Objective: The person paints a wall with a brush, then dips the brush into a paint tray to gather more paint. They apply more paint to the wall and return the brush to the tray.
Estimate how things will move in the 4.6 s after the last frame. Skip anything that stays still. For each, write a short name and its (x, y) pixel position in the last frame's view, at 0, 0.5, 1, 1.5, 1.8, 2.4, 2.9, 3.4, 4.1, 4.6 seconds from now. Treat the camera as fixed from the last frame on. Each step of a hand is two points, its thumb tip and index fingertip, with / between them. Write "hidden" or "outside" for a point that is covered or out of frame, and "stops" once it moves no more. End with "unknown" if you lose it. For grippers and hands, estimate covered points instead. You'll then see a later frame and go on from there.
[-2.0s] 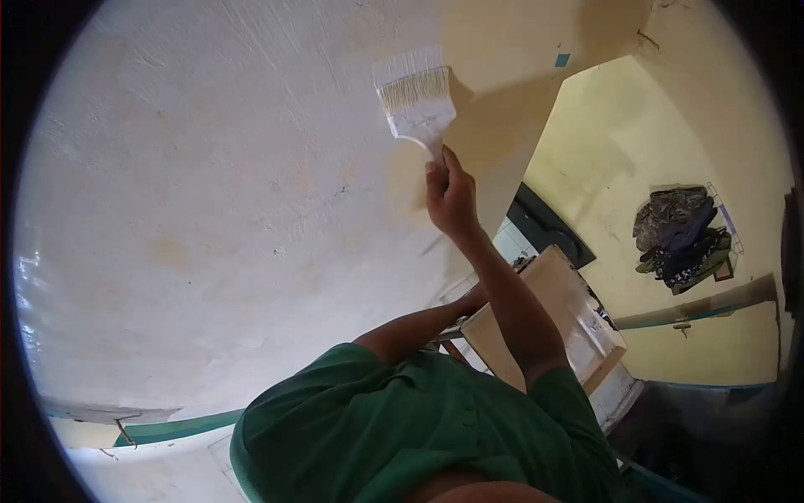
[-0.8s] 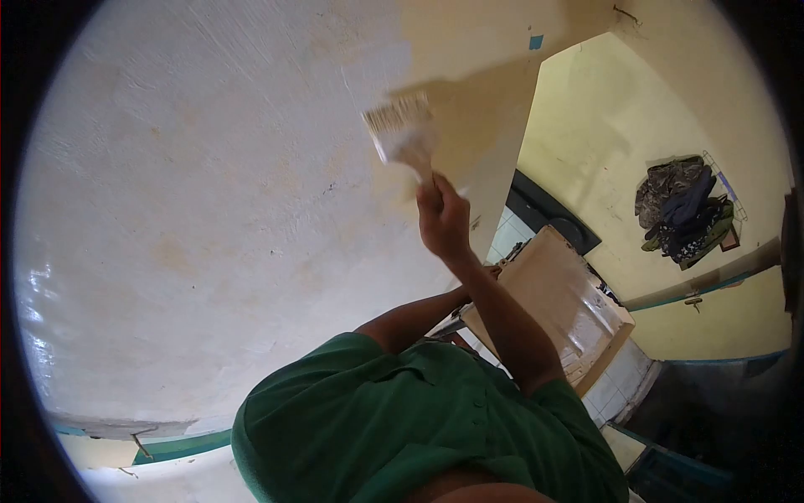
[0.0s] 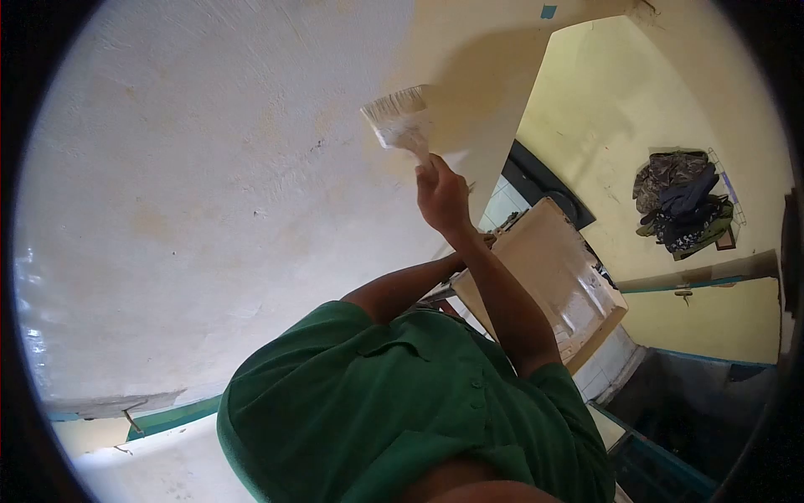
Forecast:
wide white paint brush: (403, 128) (379, 38) (406, 65) (390, 93) (415, 146) (407, 199) (404, 168) (399, 126) (417, 187) (396, 148)
right hand: (420, 171)/(427, 163) (398, 89)/(408, 75) (420, 122)/(429, 117) (407, 139)/(420, 130) (433, 184)/(445, 174) (420, 215)/(421, 223) (419, 193)/(423, 202) (423, 158)/(412, 173) (432, 208)/(428, 218) (397, 176)/(400, 178)

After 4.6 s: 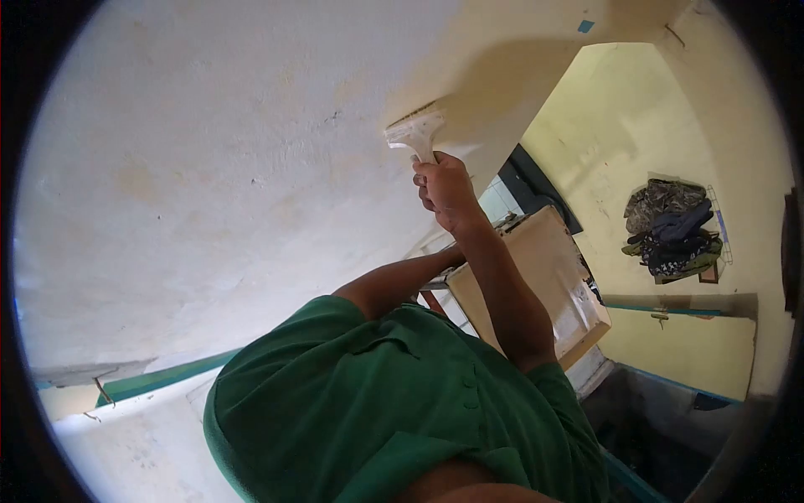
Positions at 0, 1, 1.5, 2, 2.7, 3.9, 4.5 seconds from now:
wide white paint brush: (417, 132) (556, 306) (552, 299) (541, 284) stops
right hand: (414, 161)/(416, 164) (578, 337)/(579, 332) (576, 307)/(573, 309) (566, 289)/(562, 292) (565, 285)/(563, 288) (564, 291)/(561, 294) (560, 291)/(558, 292)

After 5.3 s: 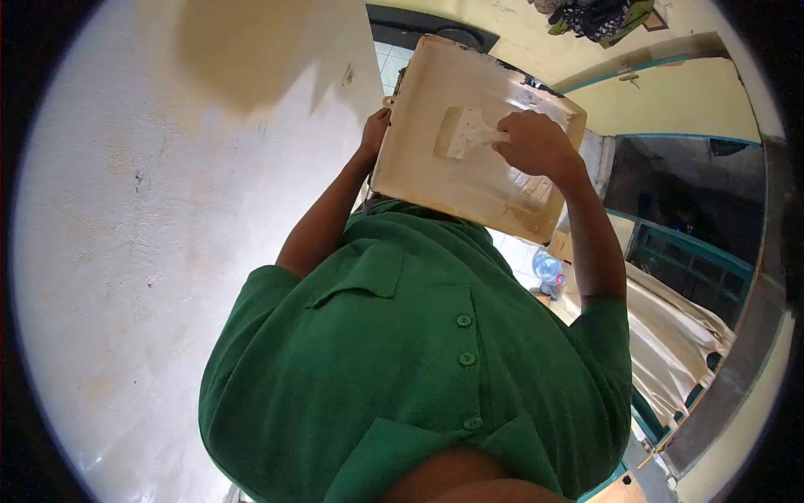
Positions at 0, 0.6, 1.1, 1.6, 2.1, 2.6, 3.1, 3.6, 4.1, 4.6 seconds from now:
wide white paint brush: (471, 133) (499, 118) (484, 119) (496, 120) (333, 40) (200, 90) (204, 98) (230, 113) (203, 86) (256, 112)
left hand: (398, 119)/(402, 116) (395, 115)/(401, 117) (395, 116)/(402, 115) (393, 114)/(399, 117) (403, 117)/(402, 108) (401, 105)/(401, 100) (403, 111)/(404, 106) (396, 119)/(396, 114) stops
right hand: (501, 147)/(508, 134) (525, 156)/(529, 146) (501, 162)/(512, 153) (502, 161)/(516, 151) (373, 95)/(383, 70) (251, 99)/(241, 120) (246, 101)/(245, 121) (270, 117)/(271, 135) (244, 91)/(249, 115) (293, 116)/(300, 136)

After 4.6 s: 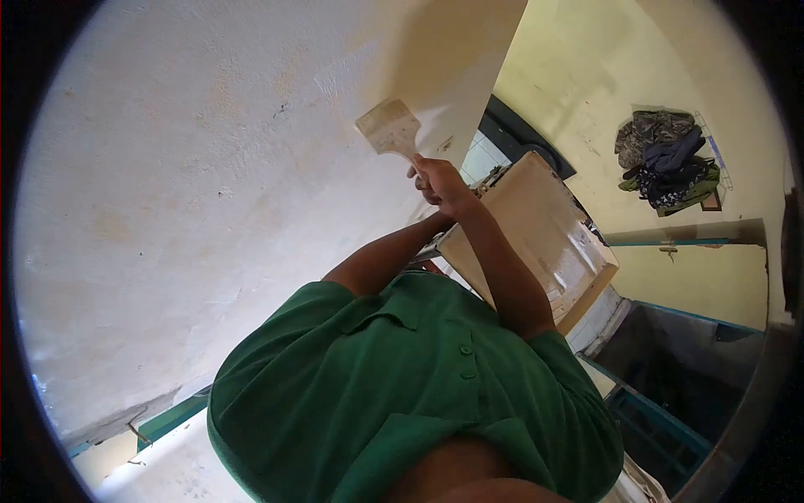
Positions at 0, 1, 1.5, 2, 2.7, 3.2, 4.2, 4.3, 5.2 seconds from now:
wide white paint brush: (393, 133) (383, 101) (364, 107) (378, 152) (365, 120) (357, 106) (322, 88) (320, 92) (308, 80)
right hand: (418, 156)/(413, 174) (416, 132)/(405, 141) (387, 138)/(380, 152) (399, 173)/(391, 187) (378, 147)/(373, 153) (389, 139)/(378, 153) (354, 124)/(351, 147) (349, 127)/(347, 151) (337, 116)/(337, 141)

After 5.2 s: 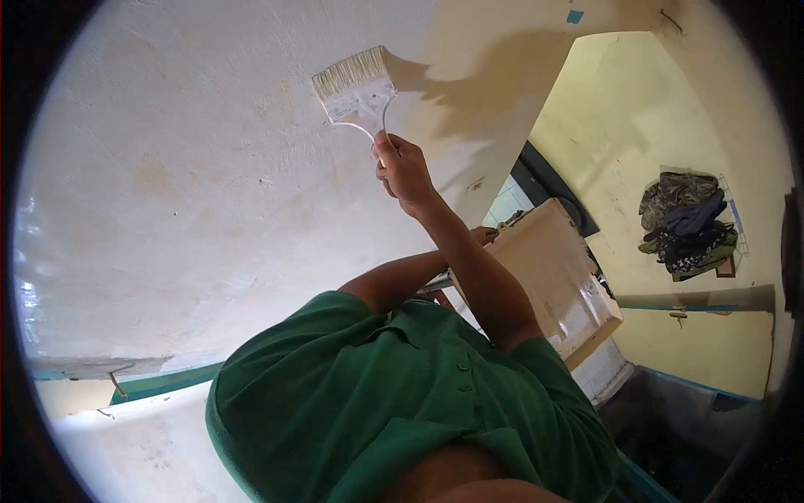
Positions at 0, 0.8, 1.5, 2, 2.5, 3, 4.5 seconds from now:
wide white paint brush: (359, 97) (453, 76) (435, 89) (454, 90) (435, 86) (446, 77) (462, 63)
left hand: (482, 244)/(489, 239) (495, 230)/(503, 226) (488, 241)/(496, 239) (495, 236)/(502, 233) stops
right hand: (380, 134)/(375, 156) (473, 126)/(464, 123) (432, 129)/(446, 118) (462, 131)/(457, 139) (449, 120)/(439, 135) (467, 115)/(455, 131) (482, 117)/(492, 99)

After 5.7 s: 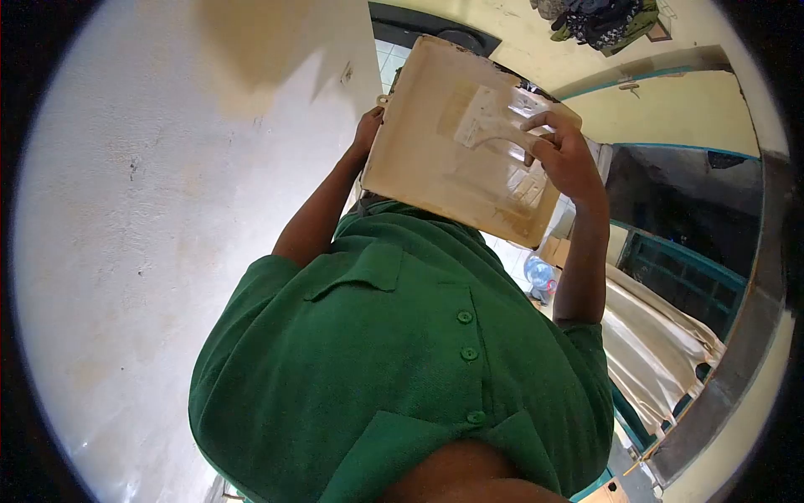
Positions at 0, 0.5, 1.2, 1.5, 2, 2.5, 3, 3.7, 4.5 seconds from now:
wide white paint brush: (485, 123) (478, 108) (466, 88) (457, 88) (461, 88) (467, 98) (482, 107) (507, 118) hidden
right hand: (533, 141)/(527, 133) (513, 93)/(510, 96) (493, 67)/(499, 81) (484, 62)/(493, 77) (485, 66)/(492, 80) (499, 90)/(504, 96) (527, 115)/(524, 101) (530, 161)/(518, 155) outside

